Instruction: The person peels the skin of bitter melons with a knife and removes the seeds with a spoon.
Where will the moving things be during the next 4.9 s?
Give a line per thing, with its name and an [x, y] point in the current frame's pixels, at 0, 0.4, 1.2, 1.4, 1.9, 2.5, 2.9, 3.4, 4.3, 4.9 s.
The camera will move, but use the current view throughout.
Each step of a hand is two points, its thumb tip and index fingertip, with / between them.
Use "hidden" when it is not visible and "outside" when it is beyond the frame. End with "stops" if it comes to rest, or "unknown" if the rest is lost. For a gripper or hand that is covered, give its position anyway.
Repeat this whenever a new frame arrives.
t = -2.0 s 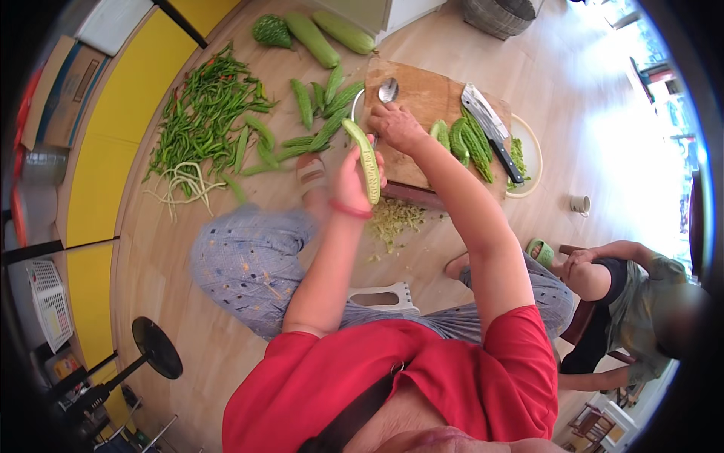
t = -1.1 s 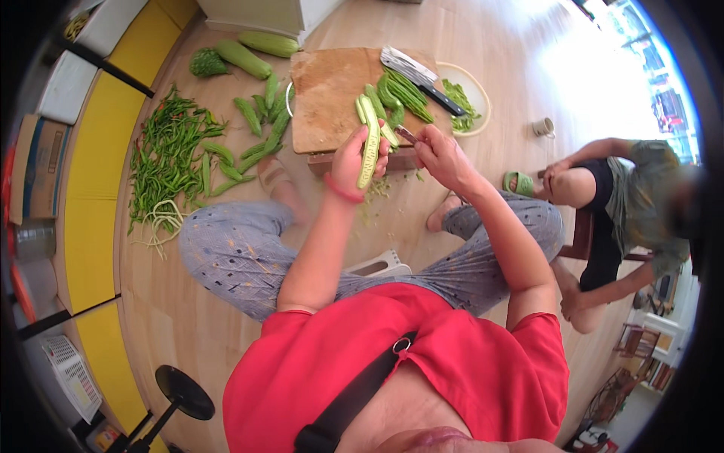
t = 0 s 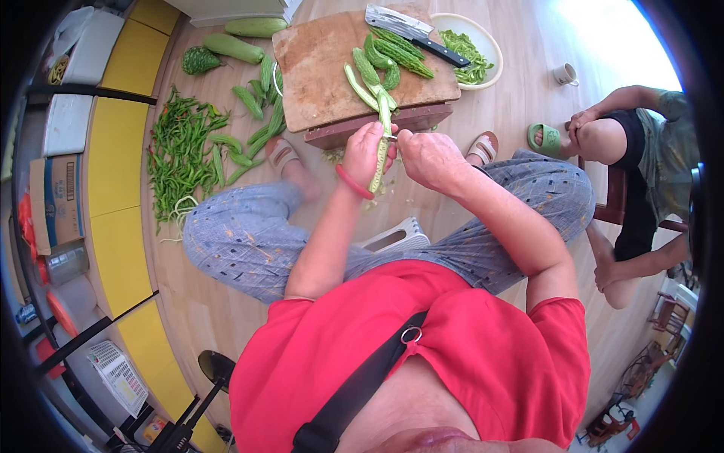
metal spoon: [428, 149] [431, 148] [437, 162] [436, 161] [423, 154] [429, 160] [429, 162] [435, 180] [425, 144] [425, 165]
long bitter melon half: [384, 143] [388, 141] [385, 149] [383, 149] [360, 133] [379, 136] [376, 138] [356, 127] [372, 127] [367, 132]
left hand: [377, 123]/[394, 129] [381, 122]/[398, 130] [384, 135]/[394, 145] [381, 133]/[392, 143] [353, 116]/[373, 120] [375, 127]/[387, 129] [372, 130]/[384, 133] [348, 109]/[365, 108] [365, 112]/[384, 116] [361, 113]/[381, 117]
right hand: [409, 151]/[412, 147] [414, 148]/[417, 148] [383, 170]/[404, 157] [381, 168]/[402, 157] [387, 167]/[404, 152] [371, 174]/[395, 158] [370, 174]/[395, 160] [369, 188]/[391, 178] [369, 167]/[398, 134] [367, 174]/[390, 155]

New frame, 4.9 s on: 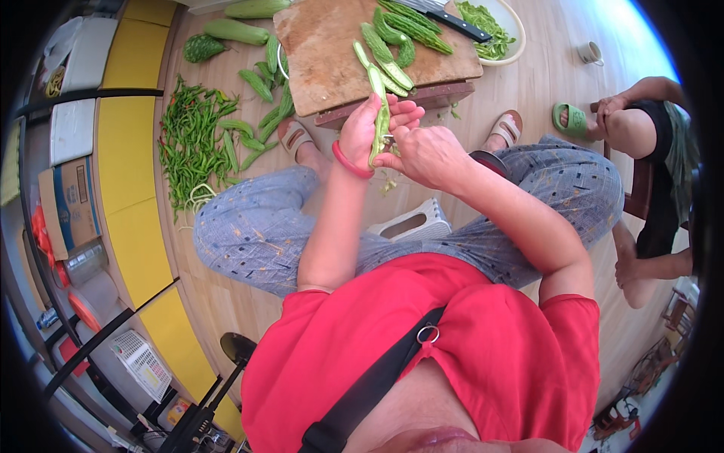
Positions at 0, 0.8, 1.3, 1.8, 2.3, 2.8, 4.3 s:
metal spoon: [446, 152] [445, 157] [443, 142] [451, 150] [436, 133] [441, 147] [445, 152]
long bitter melon half: [381, 116] [378, 112] [381, 107] [373, 104] [373, 101] [373, 102] [329, 58]
left hand: [374, 96]/[396, 99] [369, 89]/[390, 91] [373, 88]/[397, 91] [360, 83]/[383, 82] [362, 82]/[387, 81] [360, 84]/[384, 82] [328, 52]/[322, 49]
right hand: [382, 163]/[407, 140] [374, 171]/[403, 159] [378, 158]/[408, 135] [374, 171]/[398, 157] [376, 159]/[406, 126] [374, 158]/[408, 140] [412, 154]/[420, 145]

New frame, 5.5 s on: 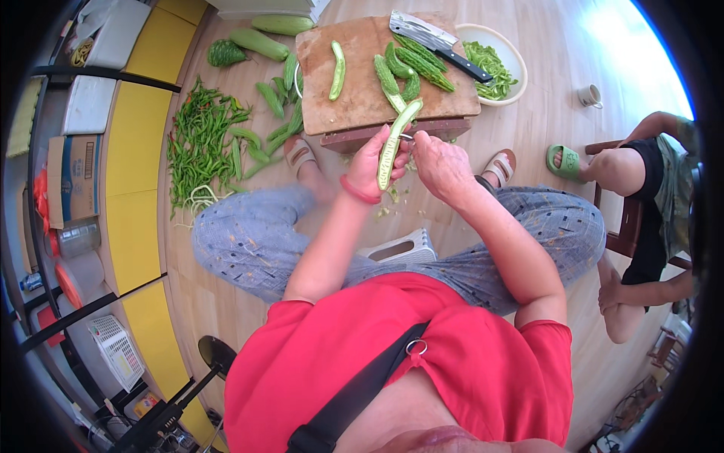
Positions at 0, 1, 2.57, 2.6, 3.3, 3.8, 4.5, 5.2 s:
metal spoon: [443, 159] [447, 172] [421, 181] [420, 183] [423, 180] [420, 208] [443, 160] [437, 167]
long curved bitter melon half: [393, 138] [397, 154] [385, 158] [383, 158] [388, 158] [382, 141] [400, 131] [400, 138]
left hand: [385, 128]/[410, 128] [396, 137]/[416, 137] [387, 132]/[406, 136] [385, 131]/[405, 135] [391, 136]/[410, 141] [372, 124]/[398, 124] [390, 136]/[407, 134] [388, 142]/[404, 142]
right hand: [417, 148]/[424, 150] [416, 159]/[423, 162] [404, 179]/[408, 182] [403, 181]/[407, 185] [406, 178]/[408, 179] [387, 177]/[392, 185] [420, 149]/[425, 145] [405, 179]/[408, 175]

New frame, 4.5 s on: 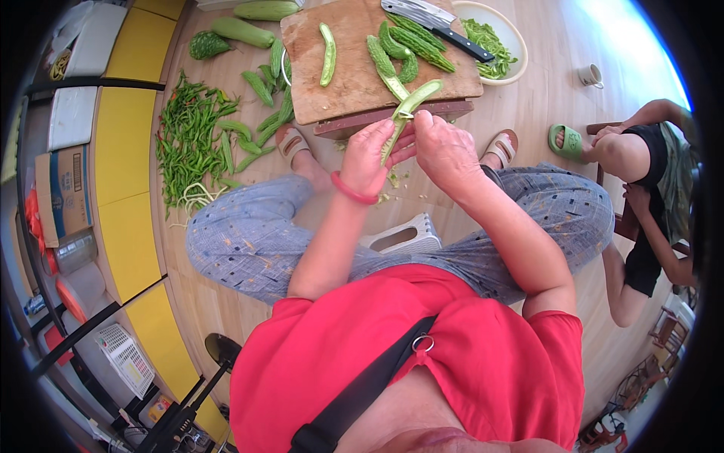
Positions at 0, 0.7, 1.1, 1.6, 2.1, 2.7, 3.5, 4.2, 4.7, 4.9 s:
metal spoon: [447, 146] [441, 154] [437, 158] hidden hidden hidden hidden hidden [446, 180] [446, 173]
long curved bitter melon half: [400, 117] [402, 124] [399, 127] [403, 133] [388, 133] [398, 130] [393, 132] [388, 131] [350, 111] [319, 83]
left hand: [390, 122]/[408, 119] [388, 128]/[405, 128] [386, 127]/[401, 127] [386, 131]/[404, 135] [383, 129]/[398, 131] [384, 127]/[400, 130] [385, 131]/[402, 130] [380, 128]/[396, 130] [347, 111]/[355, 107] [319, 85]/[319, 79]
right hand: [422, 135]/[427, 130] [407, 167]/[410, 162] [414, 148]/[418, 146] [407, 168]/[409, 166] [401, 184]/[397, 175] [405, 169]/[408, 168] [402, 177]/[403, 176] [402, 180]/[397, 172] [404, 179]/[406, 178] [401, 168]/[407, 170]

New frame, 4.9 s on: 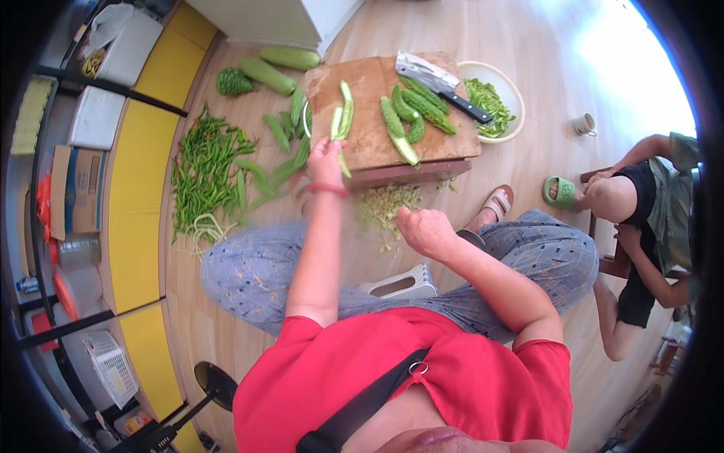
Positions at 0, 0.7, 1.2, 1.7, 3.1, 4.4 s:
metal spoon: [446, 228] [444, 221] [426, 186] [429, 187] [463, 214] [435, 229]
long curved bitter melon half: [336, 139] [330, 103] [333, 112] stops
short bitter melon half: [391, 117] [391, 117] [391, 117] [391, 117] [381, 112] [407, 208]
left hand: [335, 141]/[335, 135] [330, 116]/[325, 109] [413, 181]/[416, 175] [418, 180]/[420, 176] [386, 125]/[371, 114] [389, 187]/[410, 192]
right hand: [405, 222]/[410, 224] [395, 223]/[410, 218] [422, 194]/[424, 193] [423, 194]/[424, 195] [453, 181]/[452, 189] [426, 192]/[421, 197]

